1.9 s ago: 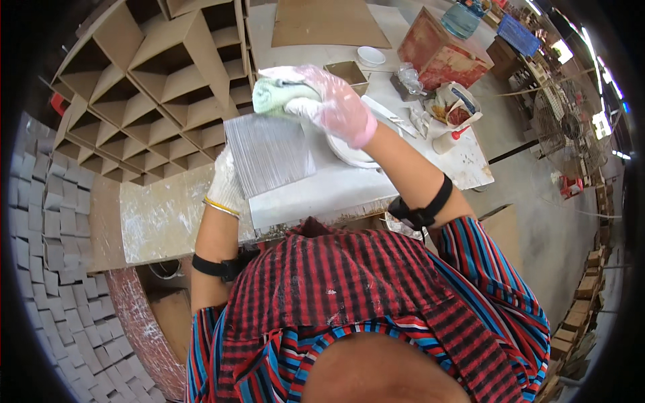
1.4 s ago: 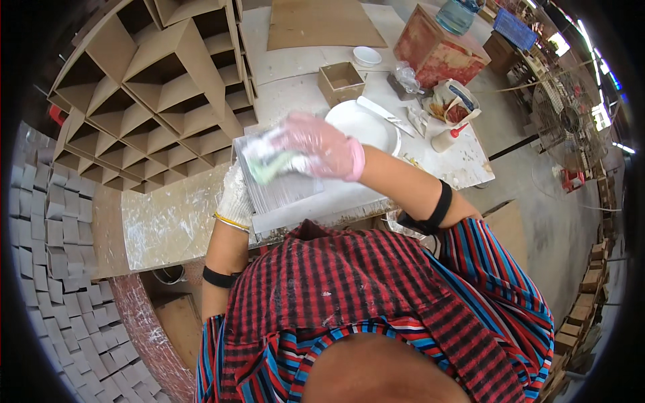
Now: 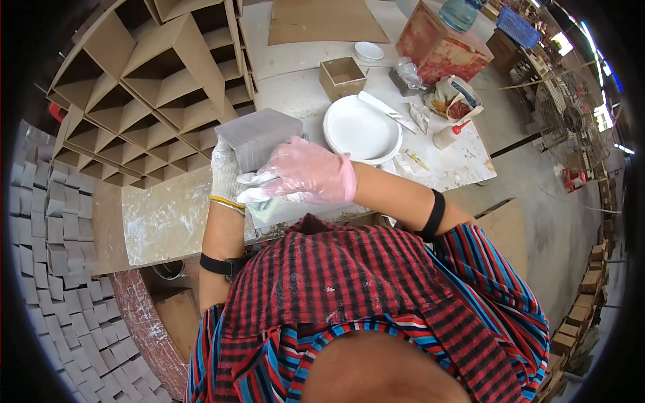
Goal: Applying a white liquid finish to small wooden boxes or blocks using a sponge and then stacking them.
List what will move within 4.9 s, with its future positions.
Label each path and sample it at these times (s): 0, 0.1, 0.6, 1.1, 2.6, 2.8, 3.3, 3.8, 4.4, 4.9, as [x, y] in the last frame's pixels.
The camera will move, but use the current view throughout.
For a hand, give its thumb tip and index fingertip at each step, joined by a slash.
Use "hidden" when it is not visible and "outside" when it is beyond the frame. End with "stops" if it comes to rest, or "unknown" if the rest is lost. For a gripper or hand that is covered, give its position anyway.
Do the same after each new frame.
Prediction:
white-painted wooden box: [262, 146] [268, 165] [266, 152] [264, 158] [284, 178] [289, 171] [267, 151] [263, 154] [282, 180] [267, 166]
folded green cloth: [264, 205] [248, 174] [256, 198] [267, 211] [247, 167] [243, 134] [263, 211] [280, 181] [294, 110] [300, 112]
left hand: [223, 127]/[249, 125] [230, 128]/[252, 127] [242, 147]/[245, 137] [227, 133]/[250, 131] [259, 155]/[270, 149] [250, 154]/[265, 151] [242, 147]/[263, 142] [225, 135]/[258, 129] [249, 169]/[257, 160] [230, 157]/[250, 147]
right hand: [283, 187]/[253, 188] [266, 166]/[239, 167] [264, 181]/[230, 185] [274, 195]/[246, 196] [264, 160]/[239, 143] [247, 147]/[225, 132] [274, 210]/[240, 201] [293, 179]/[265, 158] [298, 93]/[278, 90] [311, 94]/[283, 80]

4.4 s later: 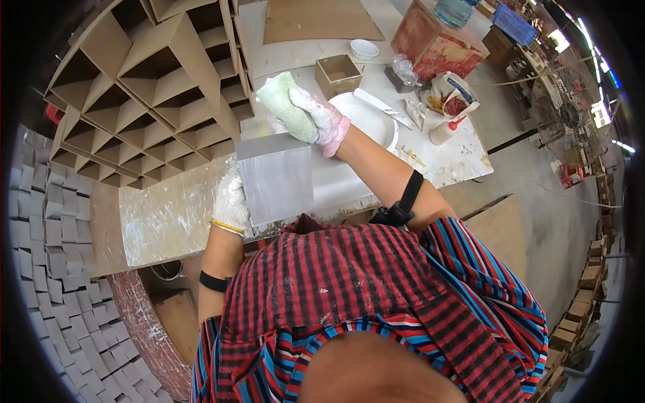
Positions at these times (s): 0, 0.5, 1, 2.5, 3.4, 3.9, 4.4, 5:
white-painted wooden box: [276, 178] [261, 165] [261, 176] [216, 216] [171, 296] [148, 311] [156, 300] [125, 277]
folded green cloth: [287, 107] [293, 108] [239, 188] [219, 181] [117, 249] [113, 319] [121, 255] [80, 257]
left hand: [243, 168]/[251, 159] [224, 157]/[244, 146] [245, 174]/[252, 163] [196, 228]/[202, 211] [172, 309]/[168, 292] [131, 306]/[133, 291] [131, 304]/[143, 291] [107, 277]/[116, 267]
right hand: [291, 90]/[271, 87] [304, 90]/[275, 77] [254, 194]/[222, 171] [218, 162]/[202, 154] [114, 254]/[105, 238] [117, 314]/[101, 313] [117, 253]/[107, 237] [83, 264]/[78, 258]

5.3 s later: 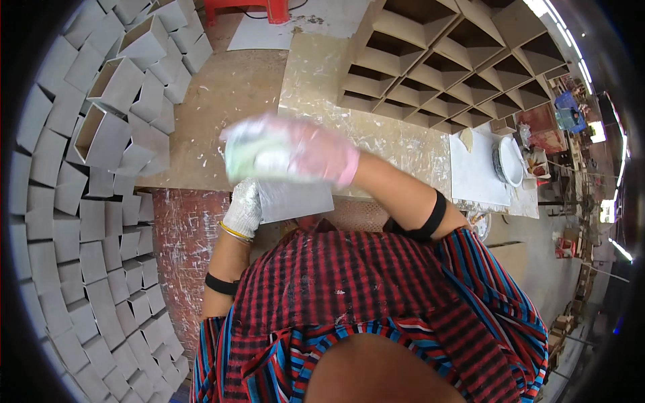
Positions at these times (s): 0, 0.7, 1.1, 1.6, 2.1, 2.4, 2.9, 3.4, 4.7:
white-painted wooden box: [293, 187] [285, 166] [299, 159] [289, 158] [290, 165] [291, 161] [298, 158] [285, 160] [265, 162]
folded green cloth: [254, 158] [274, 165] [298, 77] [294, 137] [277, 121] [291, 78] [251, 75] [249, 67] [292, 78]
left hand: [254, 170]/[266, 166] [274, 157]/[280, 146] [269, 138]/[287, 137] [260, 127]/[285, 123] [252, 132]/[280, 128] [256, 132]/[282, 130] [261, 124]/[280, 125] [249, 130]/[272, 132] [224, 137]/[254, 134]
right hand: [256, 161]/[232, 138] [283, 173]/[260, 146] [291, 87]/[280, 70] [301, 129]/[282, 109] [279, 115]/[268, 85] [282, 96]/[269, 77] [240, 101]/[227, 73] [239, 83]/[230, 75] [292, 73]/[279, 60]

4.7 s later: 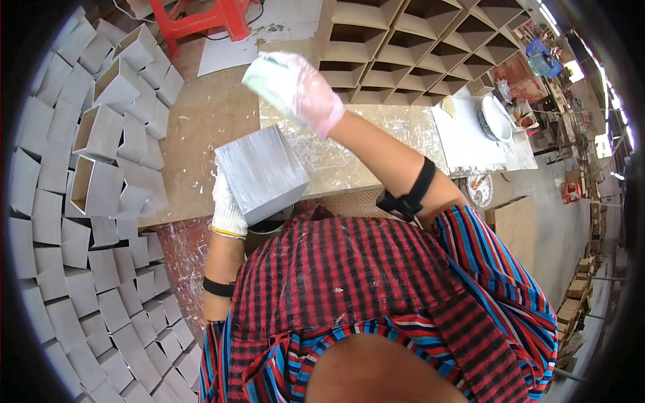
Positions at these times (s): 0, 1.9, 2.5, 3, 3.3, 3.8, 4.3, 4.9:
white-painted wooden box: [262, 173] [265, 174] [274, 179] [206, 171] [93, 128] [60, 164] [66, 171] [61, 172]
folded green cloth: [270, 88] [278, 118] [269, 97] [326, 154] [325, 155] [322, 160] [325, 169] [358, 177]
left hand: [217, 157]/[246, 149] [215, 152]/[244, 142] [229, 156]/[258, 148] [164, 171]/[181, 154] [59, 124]/[81, 111] [46, 141]/[55, 139] [56, 154]/[60, 156] [46, 174]/[38, 169]
right hand: [269, 83]/[254, 73] [282, 136]/[269, 111] [267, 106]/[257, 89] [322, 150]/[323, 133] [321, 153]/[321, 138] [317, 157]/[315, 141] [325, 167]/[321, 151] [358, 172]/[354, 159]

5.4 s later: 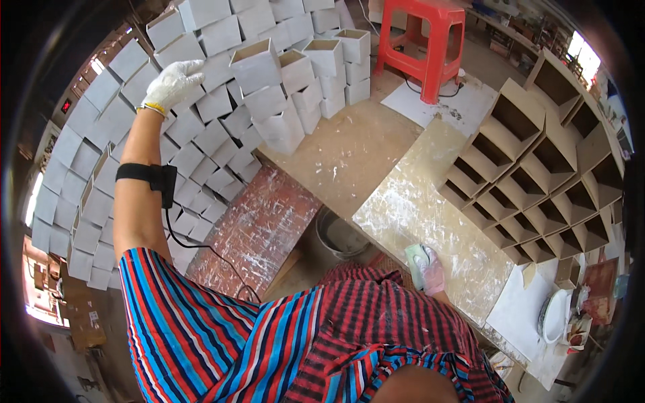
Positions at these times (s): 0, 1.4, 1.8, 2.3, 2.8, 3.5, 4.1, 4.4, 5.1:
white-painted wooden box: [256, 68] [222, 35] [154, 31] [168, 34] [164, 36] [183, 24] hidden hidden hidden
folded green cloth: [416, 264] [383, 212] [376, 208] [375, 208] [368, 209] [404, 240] [448, 358] [442, 398] [479, 380]
left hand: [203, 76]/[204, 62] [220, 32]/[226, 20] [157, 15]/[158, 11] [164, 17]/[160, 23] [168, 12]/[163, 19] [346, 143]/[352, 129] [421, 267]/[425, 259] [505, 233]/[507, 220] [503, 91]/[492, 84]
right hand: [418, 259]/[424, 247] [388, 216]/[392, 207] [384, 212]/[387, 201] [380, 214]/[386, 203] [375, 214]/[380, 204] [402, 250]/[413, 243] [440, 350]/[451, 345] [443, 390]/[449, 389] [472, 377]/[477, 374]

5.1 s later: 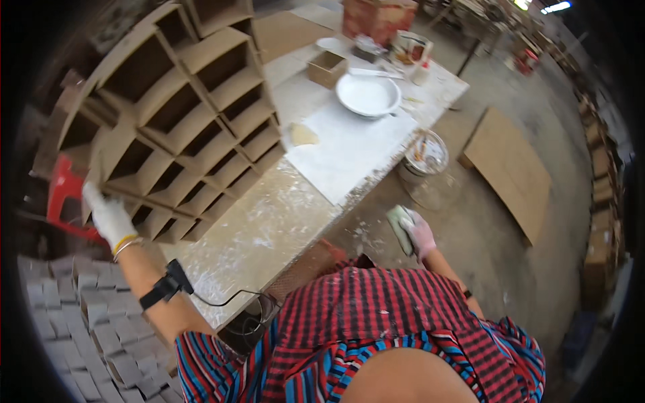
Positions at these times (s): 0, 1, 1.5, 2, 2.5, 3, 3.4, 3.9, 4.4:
folded green cloth: [401, 229] [358, 140] [339, 126] stops
brown wooden box: [126, 159] [318, 153] [326, 192] [330, 174] [330, 173] [328, 175] [328, 175] [324, 179] [325, 168]
pale yellow sponge: [303, 134] [303, 134] [303, 134] [312, 124] [367, 104] [374, 97] [343, 129] [319, 155] [327, 164]
left hand: [96, 189]/[97, 186] [315, 171]/[313, 168] [318, 207]/[314, 204] [319, 197]/[311, 190] [315, 193]/[305, 186] [308, 187]/[300, 184] [309, 189]/[300, 185] [305, 195]/[302, 191] [307, 180]/[305, 175]
right hand: [403, 222]/[404, 211] [352, 141]/[348, 141] [325, 134]/[308, 124] [320, 124]/[311, 119] [372, 109]/[363, 103] [377, 99]/[373, 93] [346, 129]/[336, 124] [322, 163]/[316, 159] [336, 167]/[321, 167]

